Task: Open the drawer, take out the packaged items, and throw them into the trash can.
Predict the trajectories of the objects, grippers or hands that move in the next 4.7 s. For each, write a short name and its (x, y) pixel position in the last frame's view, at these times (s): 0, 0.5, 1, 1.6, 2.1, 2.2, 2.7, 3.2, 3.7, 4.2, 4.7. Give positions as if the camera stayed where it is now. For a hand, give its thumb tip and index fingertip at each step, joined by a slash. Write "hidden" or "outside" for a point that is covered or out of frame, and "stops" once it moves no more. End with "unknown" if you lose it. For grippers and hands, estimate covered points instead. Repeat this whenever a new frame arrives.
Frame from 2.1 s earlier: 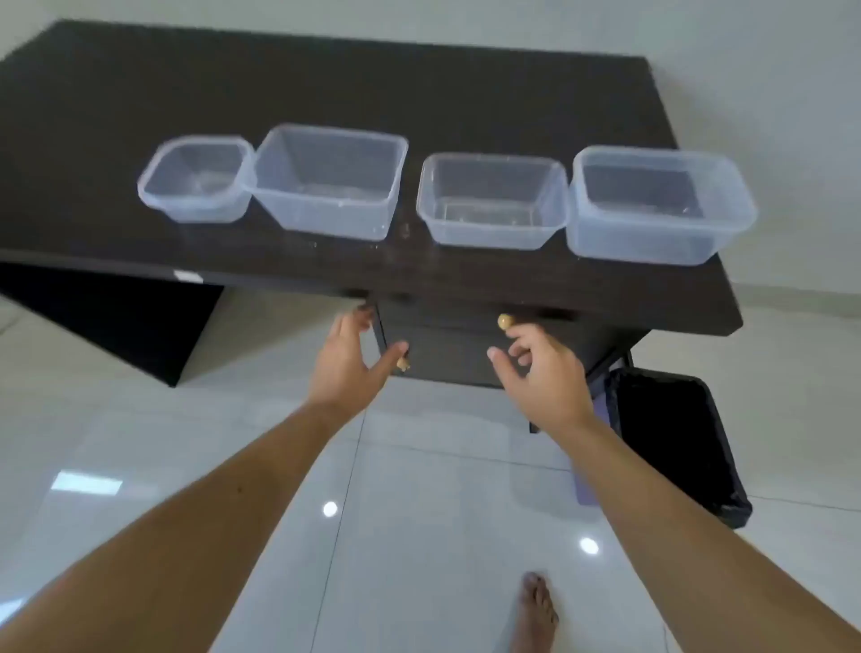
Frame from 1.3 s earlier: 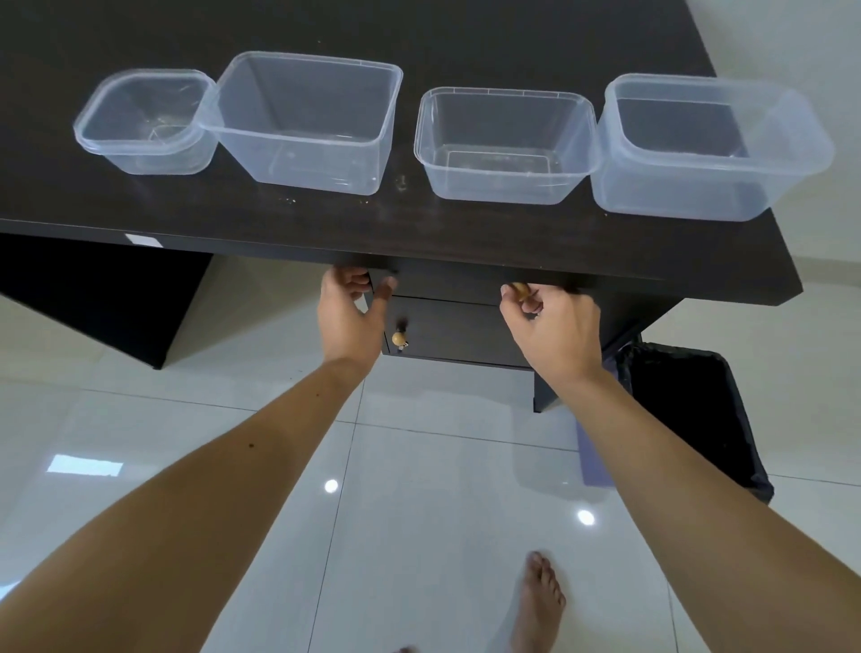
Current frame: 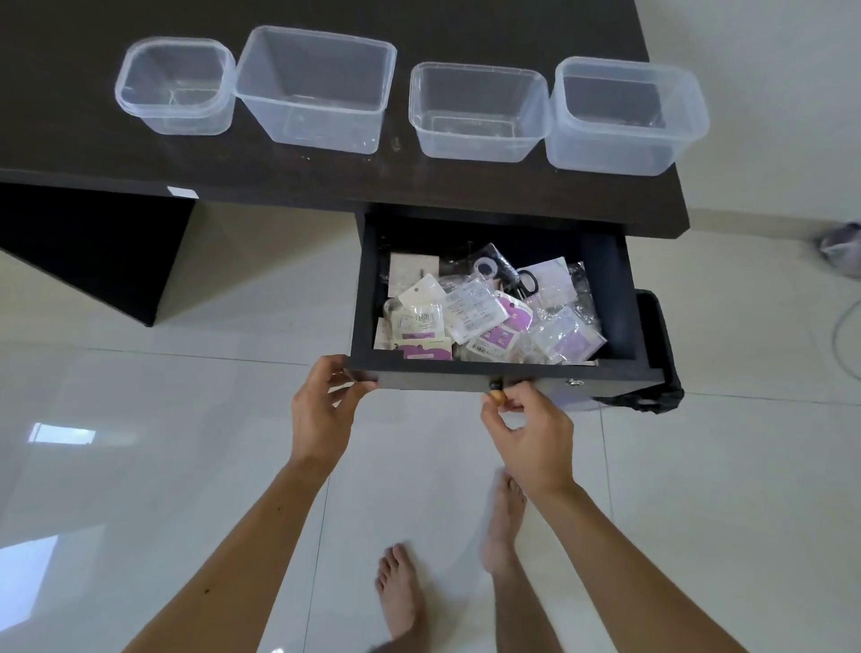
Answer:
bunch of clear, white and purple packets: (457, 316) (457, 316) (463, 317) (460, 311) (481, 297) (484, 305) (466, 314) (484, 300) (472, 296) (468, 290) (483, 304)
left hand: (368, 382)/(356, 366) (333, 368)/(336, 365) (441, 345)/(444, 305) (447, 332)/(441, 320) (447, 255)/(461, 266) (465, 260)/(466, 265) (439, 301)/(464, 295) (460, 292)/(462, 275) (467, 310)/(464, 262) (457, 297)/(464, 284) (474, 308)/(466, 283)
right hand: (489, 399)/(503, 403) (532, 391)/(546, 384) (492, 329)/(508, 310) (497, 303)/(503, 300) (521, 292)/(518, 278) (509, 301)/(512, 281) (511, 326)/(517, 317) (511, 290)/(514, 278) (529, 326)/(526, 303) (536, 315)/(543, 308) (497, 288)/(503, 279)

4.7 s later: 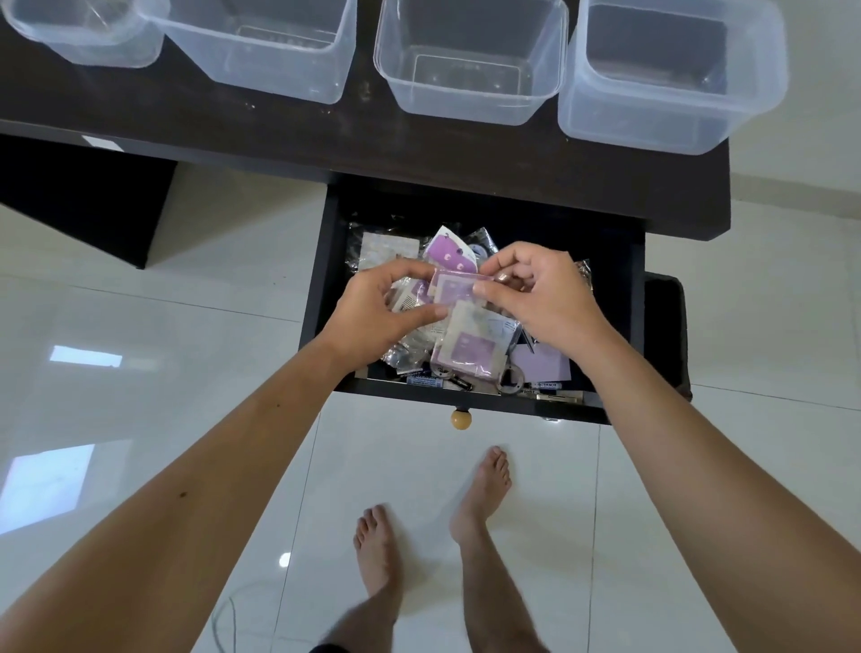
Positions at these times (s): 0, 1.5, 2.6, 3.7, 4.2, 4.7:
bunch of clear, white and purple packets: (453, 307) (416, 280) (445, 300) (443, 313) (409, 285) (257, 289)
left hand: (443, 310)/(439, 279) (410, 296)/(408, 248) (439, 319)/(441, 260) (434, 295)/(439, 276) (400, 287)/(399, 256) (255, 303)/(238, 267)
right hand: (473, 289)/(482, 277) (533, 251)/(531, 246) (546, 316)/(553, 257) (464, 307)/(472, 290) (432, 306)/(461, 270) (425, 260)/(462, 251)

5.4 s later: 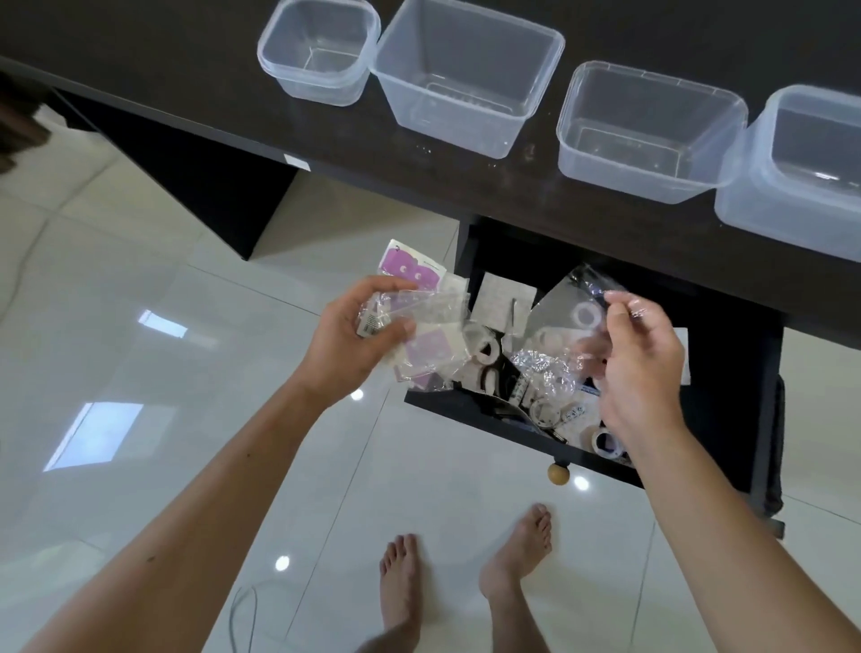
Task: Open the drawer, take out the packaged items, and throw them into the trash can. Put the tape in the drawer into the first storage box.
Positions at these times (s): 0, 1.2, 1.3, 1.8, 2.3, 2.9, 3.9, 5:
bunch of clear, white and purple packets: (417, 316) (407, 311) (409, 312) (475, 320) (664, 374) outside (771, 448) hidden
left hand: (413, 324)/(411, 291) (397, 330)/(389, 290) (398, 329)/(391, 289) (456, 320)/(456, 278) (653, 375)/(651, 317) outside (780, 432)/(746, 383) (607, 367)/(606, 341)
right hand: (615, 308)/(603, 299) (505, 398)/(502, 387) (512, 384)/(510, 379) (615, 329)/(611, 326) (705, 362)/(721, 361) outside (794, 452)/(824, 444) (679, 384)/(693, 366)

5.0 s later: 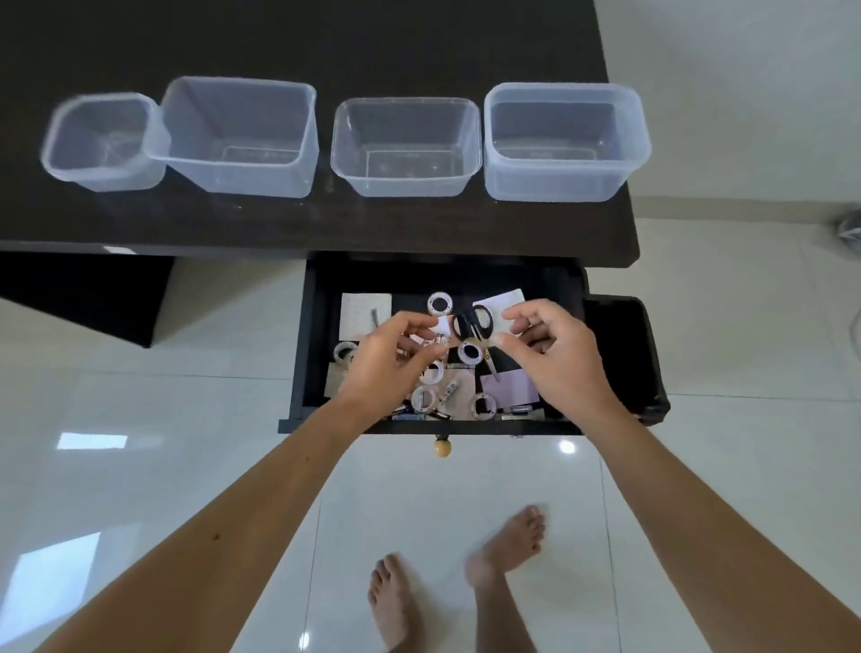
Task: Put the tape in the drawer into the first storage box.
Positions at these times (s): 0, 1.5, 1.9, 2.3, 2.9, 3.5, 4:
stack of small yellowish tape rolls: (430, 366) (401, 338) (406, 340) (402, 338) (410, 402) (410, 390) (388, 380)
stack of small yellowish tape rolls: (470, 353) (492, 369) (497, 390) (495, 398) (489, 359) (462, 319) (446, 303)
left hand: (441, 344)/(437, 323) (405, 349)/(414, 307) (412, 356)/(416, 323) (407, 356)/(415, 322) (415, 410)/(449, 392) (413, 399)/(430, 373) (398, 382)/(418, 368)
right hand: (500, 340)/(506, 321) (474, 389)/(462, 375) (489, 419)/(471, 403) (498, 414)/(458, 409) (472, 371)/(456, 357) (448, 333)/(435, 308) (430, 318)/(433, 293)

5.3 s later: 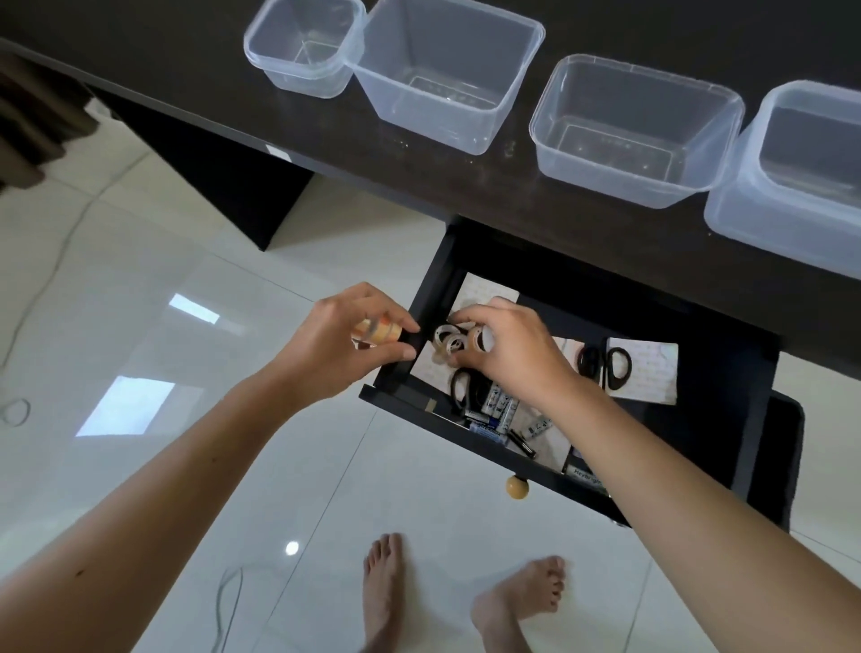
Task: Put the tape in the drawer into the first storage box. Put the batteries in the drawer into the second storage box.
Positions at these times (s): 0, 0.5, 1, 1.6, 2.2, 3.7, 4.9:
stack of small yellowish tape rolls: (378, 331) (384, 337) (385, 335) (412, 252) (305, 77) (292, 66) (292, 66)
stack of small yellowish tape rolls: (465, 341) (466, 338) (465, 336) (503, 249) (392, 48) (316, 73) (316, 73)
left hand: (413, 351)/(416, 330) (412, 358)/(414, 336) (408, 358)/(411, 334) (422, 259)/(418, 213) (282, 18)/outside (377, 125)/(350, 59) (530, 377)/(536, 351)
right hand: (445, 356)/(449, 319) (449, 350)/(442, 315) (438, 353)/(443, 321) (474, 274)/(466, 215) outside (438, 123)/(444, 72) (536, 434)/(540, 417)

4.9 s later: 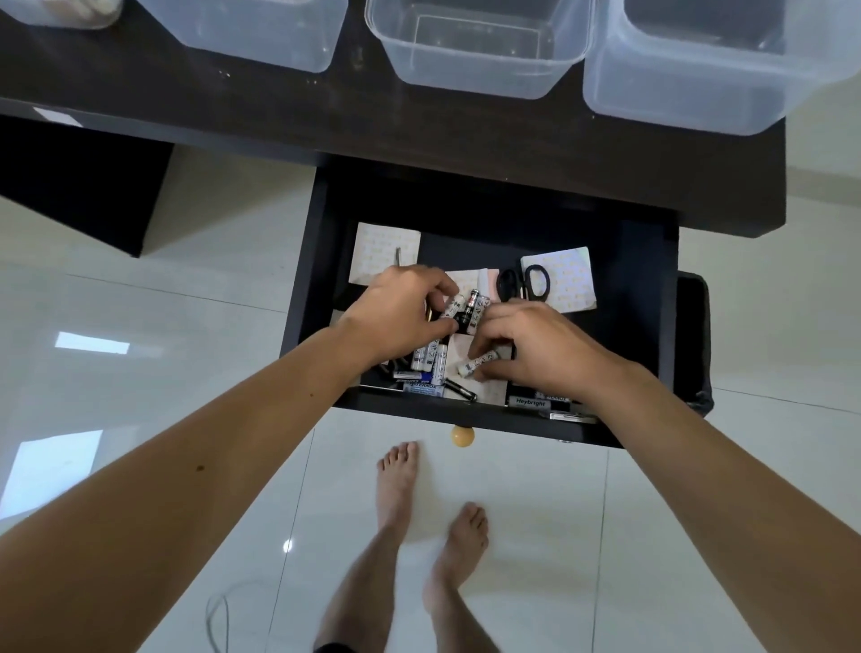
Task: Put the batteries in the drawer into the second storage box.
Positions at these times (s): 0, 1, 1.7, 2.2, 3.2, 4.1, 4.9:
handful of batteries: (452, 307) (462, 298) (465, 313) (472, 304) (394, 316) (406, 310) (411, 276)
handful of batteries: (480, 361) (512, 310) (532, 320) (522, 325) (479, 321) (490, 303) (473, 329)
left hand: (453, 319)/(453, 290) (466, 302)/(482, 270) (469, 319)/(465, 295) (473, 308)/(468, 303) (410, 318)/(411, 332) (422, 335)/(423, 298) (421, 278)/(403, 275)
right hand: (472, 375)/(473, 357) (482, 326)/(497, 310) (496, 337)/(500, 327) (494, 335)/(497, 329) (438, 350)/(437, 329) (463, 316)/(459, 305) (430, 361)/(457, 345)

